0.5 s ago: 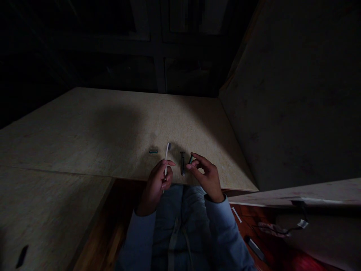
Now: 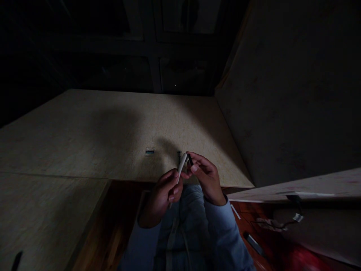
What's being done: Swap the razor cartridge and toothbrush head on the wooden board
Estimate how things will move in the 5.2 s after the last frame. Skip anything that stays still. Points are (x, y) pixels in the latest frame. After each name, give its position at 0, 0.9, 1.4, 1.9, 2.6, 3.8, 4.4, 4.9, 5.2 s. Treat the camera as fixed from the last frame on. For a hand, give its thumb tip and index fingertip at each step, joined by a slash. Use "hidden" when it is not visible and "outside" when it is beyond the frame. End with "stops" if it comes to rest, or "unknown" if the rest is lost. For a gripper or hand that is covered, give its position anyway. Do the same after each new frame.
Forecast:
white toothbrush: (179, 172) (182, 173) (184, 172) (183, 171) (189, 178) (187, 177) (181, 173) (187, 178) (186, 177)
left hand: (180, 174)/(185, 179) (181, 174)/(186, 186) (182, 174)/(187, 183) (181, 172)/(187, 181) (187, 179)/(192, 192) (186, 177)/(189, 191) (180, 174)/(184, 186) (184, 178)/(188, 193) (184, 178)/(188, 192)
right hand: (190, 166)/(187, 154) (194, 167)/(185, 156) (195, 169)/(186, 158) (198, 171)/(189, 160) (196, 169)/(189, 158) (197, 167)/(190, 156) (195, 170)/(187, 159) (196, 167)/(188, 157) (196, 166)/(189, 156)

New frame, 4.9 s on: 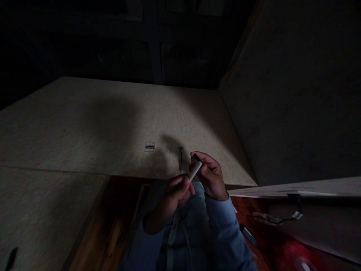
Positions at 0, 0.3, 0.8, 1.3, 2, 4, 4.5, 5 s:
white toothbrush: (191, 177) (191, 176) (184, 169) (188, 173) (172, 167) (174, 167) (184, 175) (187, 178)
dark green-striped razor cartridge: (198, 159) (198, 158) (195, 161) (196, 162) (185, 161) (185, 179) (196, 169) (197, 169)
left hand: (189, 178)/(192, 193) (189, 178)/(192, 192) (184, 170)/(187, 181) (187, 174)/(192, 185) (183, 169)/(179, 178) (180, 170)/(183, 182) (181, 173)/(189, 194) (186, 175)/(189, 199)
right hand: (202, 167)/(193, 154) (202, 165)/(194, 153) (198, 169)/(191, 156) (198, 165)/(189, 155) (185, 168)/(184, 158) (187, 193)/(182, 171) (200, 176)/(191, 162) (199, 175)/(192, 161)

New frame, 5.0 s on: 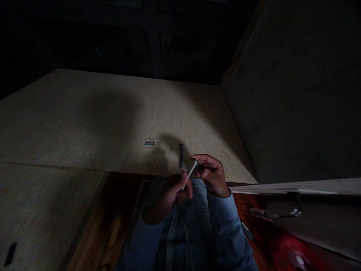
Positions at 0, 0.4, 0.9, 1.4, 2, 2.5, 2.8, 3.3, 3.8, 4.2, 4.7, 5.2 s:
right hand: (201, 173)/(193, 159) (200, 173)/(192, 159) (202, 174)/(193, 160) (200, 174)/(191, 159) (204, 168)/(192, 156) (205, 169)/(190, 157) (203, 167)/(190, 156) (203, 166)/(190, 155) (203, 167)/(192, 155) (203, 167)/(193, 155) (201, 169)/(191, 156) (202, 171)/(190, 158)

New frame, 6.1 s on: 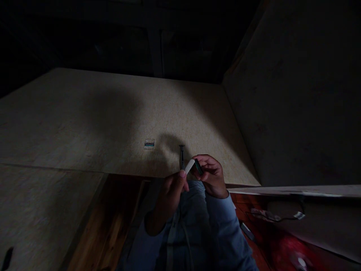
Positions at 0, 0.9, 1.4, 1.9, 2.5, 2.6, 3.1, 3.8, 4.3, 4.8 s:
white toothbrush: (186, 172) (187, 171) (185, 170) (179, 165) (172, 159) (174, 160) (175, 158) (175, 152) stops
dark green-striped razor cartridge: (199, 167) (199, 166) (201, 165) (215, 164) (232, 161) (227, 161) (244, 165) (242, 159) stops
left hand: (185, 170)/(185, 192) (185, 170)/(183, 191) (183, 169)/(182, 190) (178, 165)/(181, 179) (176, 163)/(173, 165) (177, 163)/(174, 167) (178, 162)/(173, 162) (177, 156)/(175, 155) stops
right hand: (200, 177)/(194, 159) (200, 175)/(195, 158) (201, 174)/(197, 158) (222, 171)/(206, 157) (235, 167)/(221, 155) (227, 167)/(220, 157) (240, 171)/(242, 163) (240, 165)/(237, 157) (246, 161)/(240, 155) (245, 161)/(241, 159)

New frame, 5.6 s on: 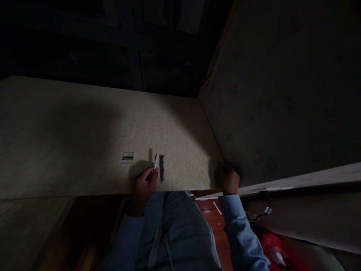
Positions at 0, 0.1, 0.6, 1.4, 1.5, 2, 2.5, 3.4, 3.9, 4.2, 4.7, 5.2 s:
white toothbrush: (156, 167) (155, 167) (146, 170) (131, 169) (128, 170) (144, 164) (207, 164) (216, 165) (216, 168) stops
left hand: (157, 170)/(157, 170) (156, 170)/(156, 169) (148, 168)/(152, 170) (134, 168)/(137, 165) (130, 168)/(135, 166) (130, 168)/(141, 167) (144, 170)/(148, 170) (146, 171)/(149, 171) (147, 171)/(150, 171) (148, 171)/(152, 172) (143, 170)/(149, 171) (120, 164)/(123, 162)
right hand: (221, 167)/(220, 167) (222, 167)/(221, 166) (215, 179)/(215, 172) (140, 189)/(137, 177) (137, 189)/(134, 178) (147, 179)/(144, 178) (207, 171)/(207, 173) (221, 172)/(218, 170) (192, 173)/(187, 169) (169, 170)/(170, 163) (165, 165)/(167, 161) (167, 167)/(167, 164)

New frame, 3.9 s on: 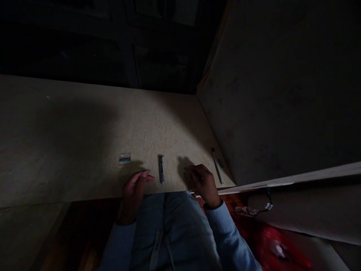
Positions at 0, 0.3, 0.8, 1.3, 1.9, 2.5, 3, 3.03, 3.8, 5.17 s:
silver and black razor handle: (161, 169) (161, 169) (166, 163) (168, 166) (167, 168) (167, 168) (169, 168) (169, 168) (175, 168) (172, 170)
teal-striped razor cartridge: (125, 159) (125, 159) (125, 159) (125, 159) (128, 159) (126, 158) (141, 157) (143, 157) (154, 156) (156, 159)
left hand: (146, 173)/(149, 173) (146, 173)/(151, 173) (141, 172)/(148, 173) (116, 166)/(120, 164) (126, 163)/(130, 160) (124, 159)/(126, 160) (142, 159)/(141, 155) (144, 160)/(143, 156) (156, 158)/(157, 155) (158, 160)/(155, 159)
right hand: (192, 173)/(187, 169) (168, 170)/(169, 163) (164, 165)/(166, 161) (167, 168)/(166, 164) (168, 168)/(166, 165) (167, 169)/(166, 165) (168, 167)/(168, 164) (169, 167)/(168, 164) (175, 165)/(176, 165) (171, 169)/(171, 167)

